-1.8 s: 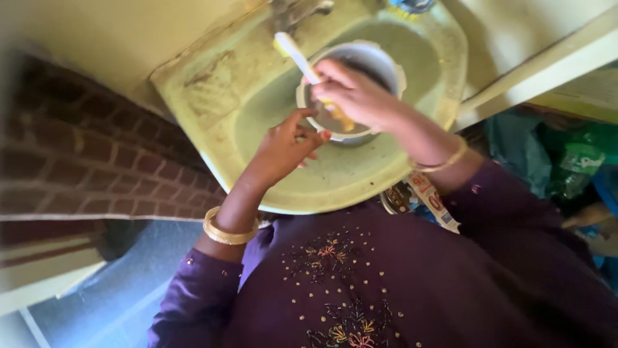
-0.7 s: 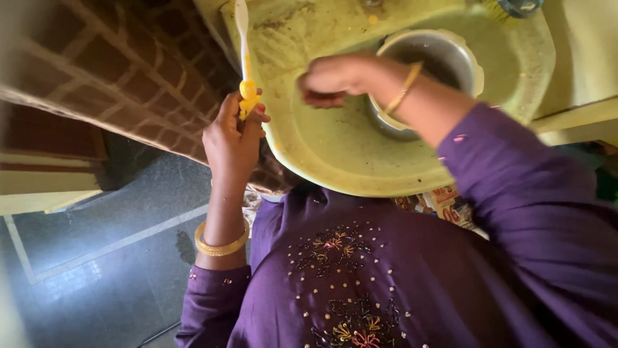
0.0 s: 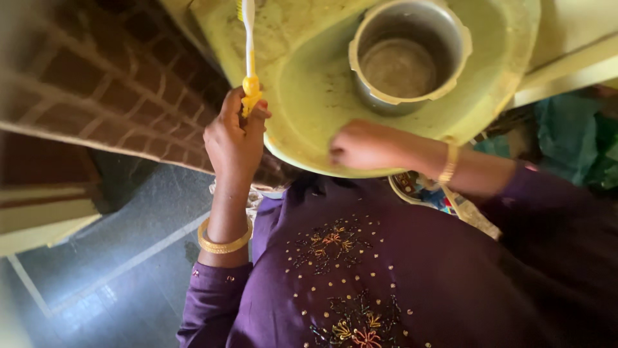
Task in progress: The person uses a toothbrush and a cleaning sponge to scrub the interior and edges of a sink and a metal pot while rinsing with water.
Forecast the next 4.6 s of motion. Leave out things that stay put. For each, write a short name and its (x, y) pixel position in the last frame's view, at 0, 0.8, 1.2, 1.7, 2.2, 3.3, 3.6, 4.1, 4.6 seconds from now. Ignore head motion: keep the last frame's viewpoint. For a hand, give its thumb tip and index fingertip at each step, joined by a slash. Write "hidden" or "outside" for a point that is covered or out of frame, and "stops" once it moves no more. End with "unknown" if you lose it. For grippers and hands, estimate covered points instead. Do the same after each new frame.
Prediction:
yellow and white toothbrush: (251, 60) (284, 79) (251, 82) (250, 80) (259, 75) (264, 69) (264, 71) (267, 71) (275, 73)
left hand: (259, 103)/(255, 86) (294, 102)/(290, 82) (264, 98)/(257, 78) (265, 98)/(251, 77) (271, 95)/(250, 70) (276, 92)/(256, 66) (275, 93)/(255, 67) (277, 93)/(260, 66) (286, 93)/(265, 67)
right hand: (336, 161)/(338, 163) (389, 70)/(395, 76) (328, 143)/(335, 155) (364, 33)/(360, 43) (383, 77)/(389, 85) (392, 73)/(392, 80) (386, 71)/(392, 82) (499, 81)/(501, 91) unknown

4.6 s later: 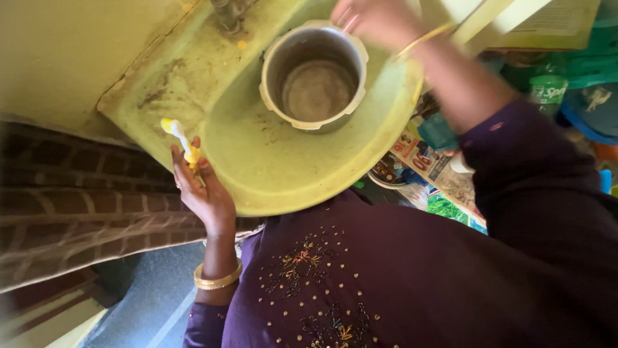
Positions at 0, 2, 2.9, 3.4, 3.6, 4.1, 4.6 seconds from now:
yellow and white toothbrush: (185, 145) (312, 3) outside outside outside (251, 58) (201, 105)
left hand: (203, 158)/(174, 144) (248, 162)/(238, 151) (242, 160)/(238, 152) (242, 162)/(238, 155) (241, 163)/(236, 154) (228, 165)/(229, 156) (237, 173)/(245, 164)

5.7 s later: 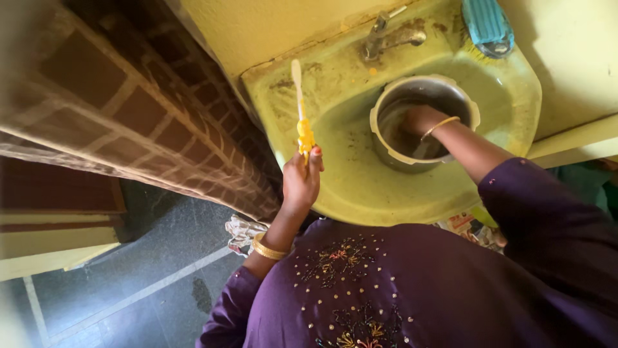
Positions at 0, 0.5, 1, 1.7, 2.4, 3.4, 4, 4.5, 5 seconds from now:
yellow and white toothbrush: (302, 114) (303, 134) (301, 132) (302, 105) (337, 73) (336, 71) (279, 96) (285, 97) (315, 98)
left hand: (318, 149)/(318, 155) (311, 150)/(312, 148) (311, 153)/(312, 151) (329, 153)/(320, 158) (331, 155)/(326, 154) (322, 154)/(324, 158) stops
right hand: (401, 121)/(405, 125) (329, 69)/(347, 74) (313, 26)/(320, 27) (308, 128)/(301, 120) (339, 81)/(339, 66) (341, 82)/(336, 64) (295, 109)/(282, 93) (300, 111)/(291, 98) (327, 108)/(316, 86)

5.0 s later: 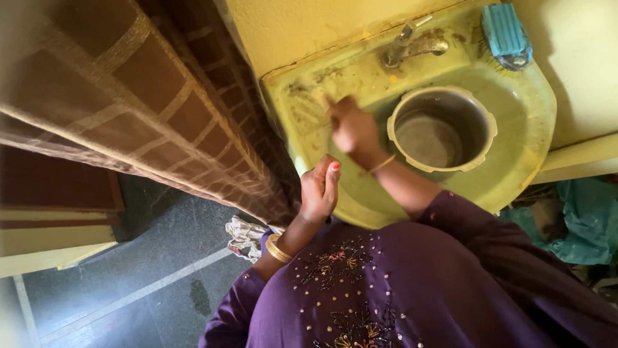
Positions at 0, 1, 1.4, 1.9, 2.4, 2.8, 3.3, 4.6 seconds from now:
yellow and white toothbrush: (332, 104) (386, 55) (365, 39) (317, 63) (364, 42) (342, 62) (365, 99) (359, 95)
right hand: (343, 116)/(334, 93) (394, 54)/(388, 53) (371, 28)/(367, 29) (310, 52)/(310, 42) (386, 36)/(372, 35) (361, 53)/(343, 57) (375, 98)/(365, 95) (366, 98)/(358, 93)

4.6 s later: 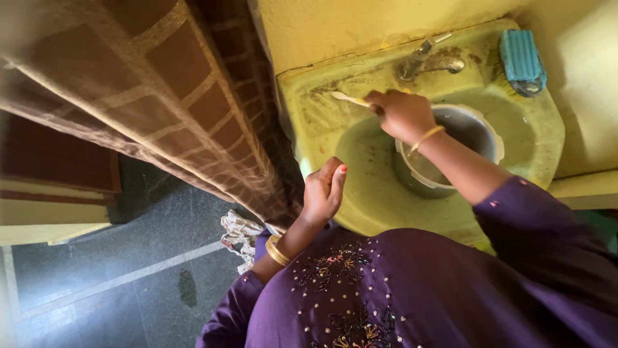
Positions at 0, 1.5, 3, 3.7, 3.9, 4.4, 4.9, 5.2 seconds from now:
yellow and white toothbrush: (367, 103) (359, 118) (340, 113) (335, 98) (341, 114) (333, 100) (339, 120) (345, 141)
right hand: (373, 107)/(366, 102) (367, 119)/(361, 116) (350, 113)/(344, 111) (339, 96)/(338, 95) (351, 115)/(349, 118) (340, 98)/(336, 99) (347, 120)/(345, 122) (352, 139)/(349, 138)

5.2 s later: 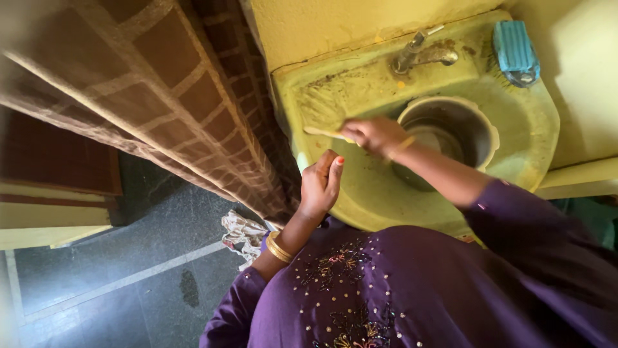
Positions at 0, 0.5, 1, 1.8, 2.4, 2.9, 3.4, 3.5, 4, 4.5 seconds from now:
yellow and white toothbrush: (340, 135) (334, 112) (349, 138) (349, 132) (364, 113) (380, 124) (377, 124) (395, 106) (390, 100) (400, 101)
right hand: (347, 132)/(345, 132) (344, 110)/(339, 108) (356, 133)/(352, 134) (358, 134)/(353, 132) (372, 119)/(366, 116) (390, 128)/(384, 125) (386, 133)/(380, 129) (396, 121)/(390, 121) (388, 113)/(385, 109) (397, 118)/(392, 110)

